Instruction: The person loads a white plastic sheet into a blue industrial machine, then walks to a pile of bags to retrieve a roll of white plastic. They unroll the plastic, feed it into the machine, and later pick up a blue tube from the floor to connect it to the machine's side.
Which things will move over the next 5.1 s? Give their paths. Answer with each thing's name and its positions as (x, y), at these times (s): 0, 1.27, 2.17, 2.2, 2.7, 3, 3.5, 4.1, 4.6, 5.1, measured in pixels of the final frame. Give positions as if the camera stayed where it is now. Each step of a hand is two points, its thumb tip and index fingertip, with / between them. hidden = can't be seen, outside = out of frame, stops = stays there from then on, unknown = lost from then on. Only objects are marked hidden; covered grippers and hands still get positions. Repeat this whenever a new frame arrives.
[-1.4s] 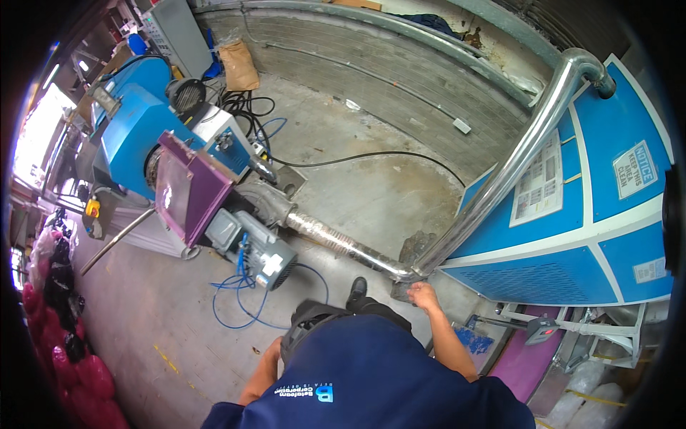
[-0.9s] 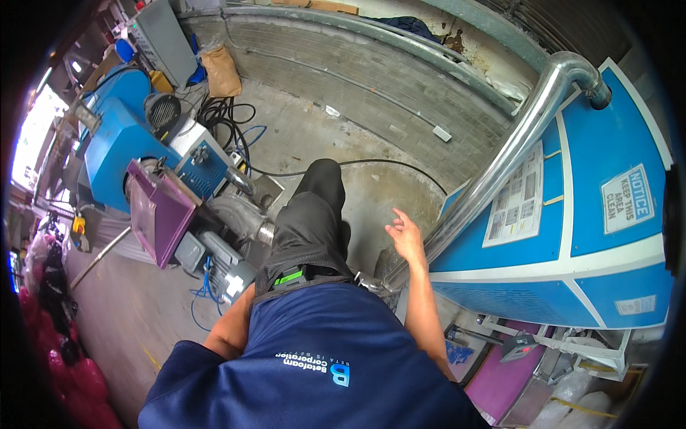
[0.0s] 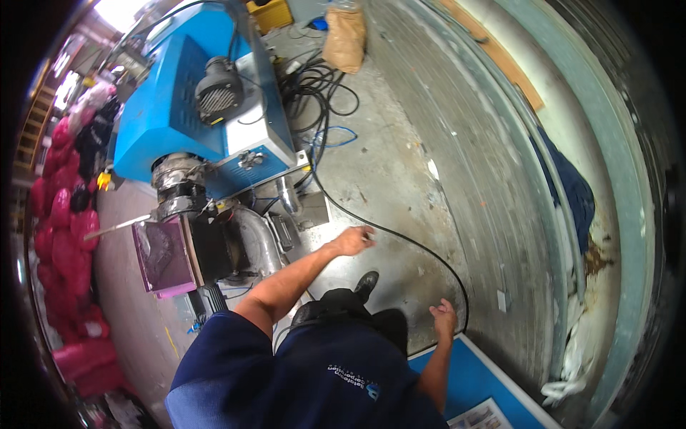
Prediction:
clear plastic bag with white label: (433, 169) (433, 169) (406, 153) (407, 153) (405, 133) (381, 110) (355, 58) (339, 8) (338, 18) hidden
left hand: (371, 245)/(369, 235) (385, 173)/(380, 176) (374, 175)/(368, 178) (373, 174)/(367, 177) (360, 136)/(364, 157) (357, 108)/(370, 120) (347, 59)/(348, 61) (318, 20)/(318, 26) (332, 19)/(329, 24) (331, 17)/(327, 15)
right hand: (431, 310)/(442, 302) (433, 182)/(438, 175) (409, 157)/(409, 154) (409, 158)/(409, 156) (406, 139)/(404, 136) (384, 108)/(383, 105) (352, 56)/(353, 61) (338, 6)/(343, 5) (342, 15)/(342, 12) (341, 37)/(343, 37)

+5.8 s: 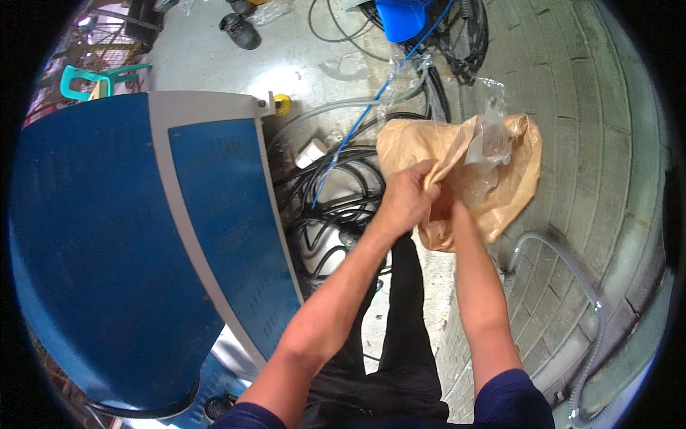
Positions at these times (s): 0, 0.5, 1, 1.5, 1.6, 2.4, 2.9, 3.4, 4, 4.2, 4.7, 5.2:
brown paper sack: (461, 175) (456, 157) (456, 157) (456, 157) (456, 157) (451, 150) (449, 153) (443, 136) (441, 125) stops
white paper cup: (311, 153) (311, 153) (303, 150) (296, 128) (320, 120) (481, 150) (472, 177) hidden hidden hidden hidden hidden
clear plastic film scrap: (345, 66) (345, 66) (345, 66) (345, 66) (345, 66) (345, 66) (345, 66) (345, 66) (345, 66) (345, 66) (340, 79) (341, 82)
long clear plastic strip: (399, 82) (399, 82) (399, 82) (399, 82) (399, 82) (399, 82) (399, 82) (399, 82) (399, 82) (408, 72) (398, 62) (408, 74)
left hand: (435, 188)/(437, 170) (309, 195)/(299, 174) (314, 149)/(285, 153) (299, 131)/(298, 127) (325, 127)/(323, 112) (467, 139)/(452, 112) (465, 172)/(466, 161) (430, 148)/(429, 142) (317, 86)/(314, 69) (328, 80)/(318, 61) (326, 86)/(321, 83) (329, 96)/(321, 93)
right hand: (431, 186)/(426, 184) (446, 255)/(447, 251) (439, 224)/(447, 231) (476, 255)/(479, 254) (490, 254)/(498, 252) (485, 165)/(497, 140) (452, 166)/(454, 160) (469, 110)/(472, 105) (382, 90)/(385, 85) (387, 93)/(395, 88) (397, 73)/(413, 70) (423, 80)/(428, 80)

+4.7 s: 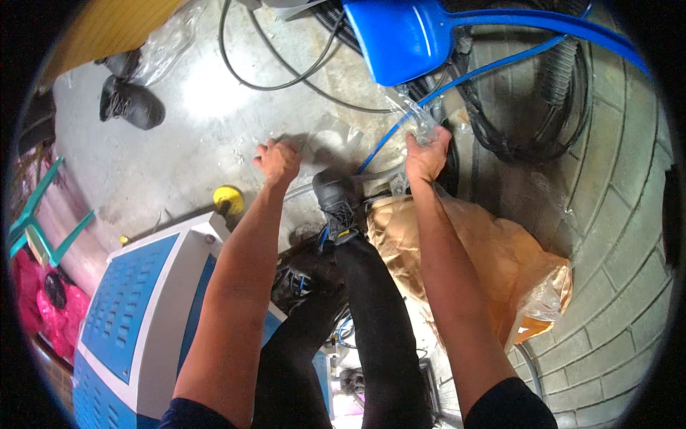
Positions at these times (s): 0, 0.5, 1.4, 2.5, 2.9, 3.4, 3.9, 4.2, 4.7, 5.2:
brown paper sack: (477, 268) (477, 268) (477, 268) (474, 255) (458, 257) stops
clear plastic film scrap: (319, 142) (321, 143) (523, 379) hidden hidden hidden hidden hidden hidden hidden
long clear plastic strip: (416, 118) (426, 126) (562, 361) hidden hidden hidden hidden hidden hidden hidden
crumpled clear plastic wrap: (169, 45) (169, 45) (169, 45) (169, 45) (169, 45) (169, 45) (169, 45) (113, 117) hidden (564, 373)
left hand: (300, 153)/(290, 144) (306, 165)/(294, 160) (500, 419)/(515, 411) (492, 393)/(495, 369) (382, 338)/(371, 294) (142, 253)/(145, 231) (188, 215)/(192, 213) (121, 191)/(156, 195) (30, 272)/(38, 260) (71, 340)/(75, 288)
right hand: (411, 133)/(435, 127) (447, 138)/(452, 133) (529, 367)/(540, 340) (499, 316)/(511, 307) (538, 283)/(541, 270) (166, 123)/(176, 84) (188, 40)/(195, 32) (128, 156)/(140, 138) unknown

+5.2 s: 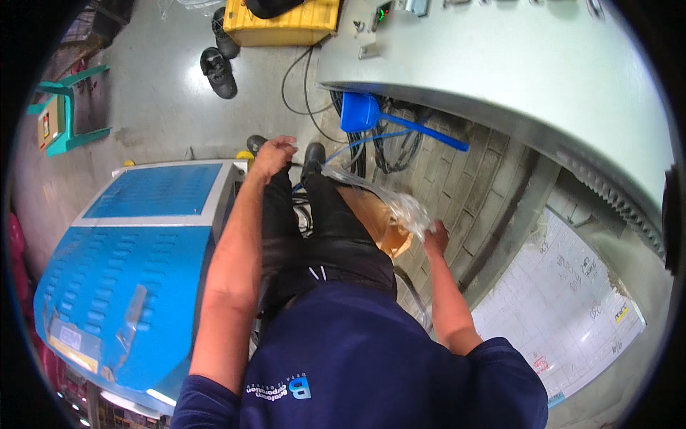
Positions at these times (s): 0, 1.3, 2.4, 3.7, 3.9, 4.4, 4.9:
pair of black work boots: (222, 56) (222, 56) (222, 56) (226, 24) (224, 31) (156, 37) (143, 12)
left hand: (294, 151)/(295, 143) (205, 170)/(205, 166) (140, 178)/(143, 174) (95, 182)/(99, 184) (104, 189)/(110, 193) (106, 182)/(113, 187) (118, 201)/(126, 203)
right hand: (424, 232)/(429, 225) (377, 158)/(373, 158) (270, 85)/(268, 91) (221, 22)/(241, 12) (217, 31)/(232, 29) (161, 32)/(162, 31) (142, 12)/(146, 11)

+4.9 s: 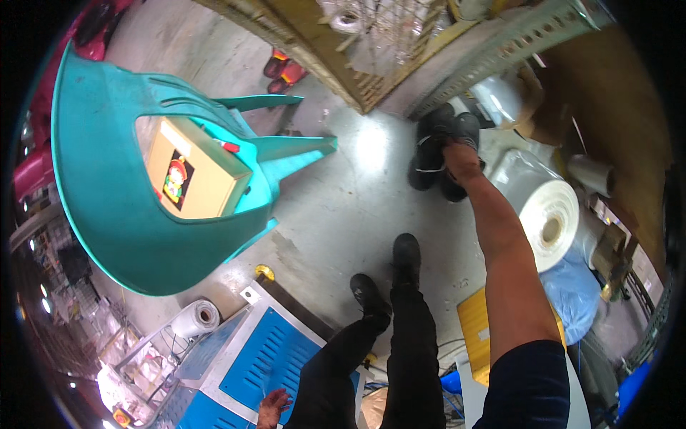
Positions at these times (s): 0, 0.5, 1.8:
left hand: (281, 399)/(281, 391) (288, 398)/(288, 392) (129, 387)/(131, 391)
right hand: (444, 152)/(444, 149) (442, 231)/(442, 230) (303, 57)/(337, 80)

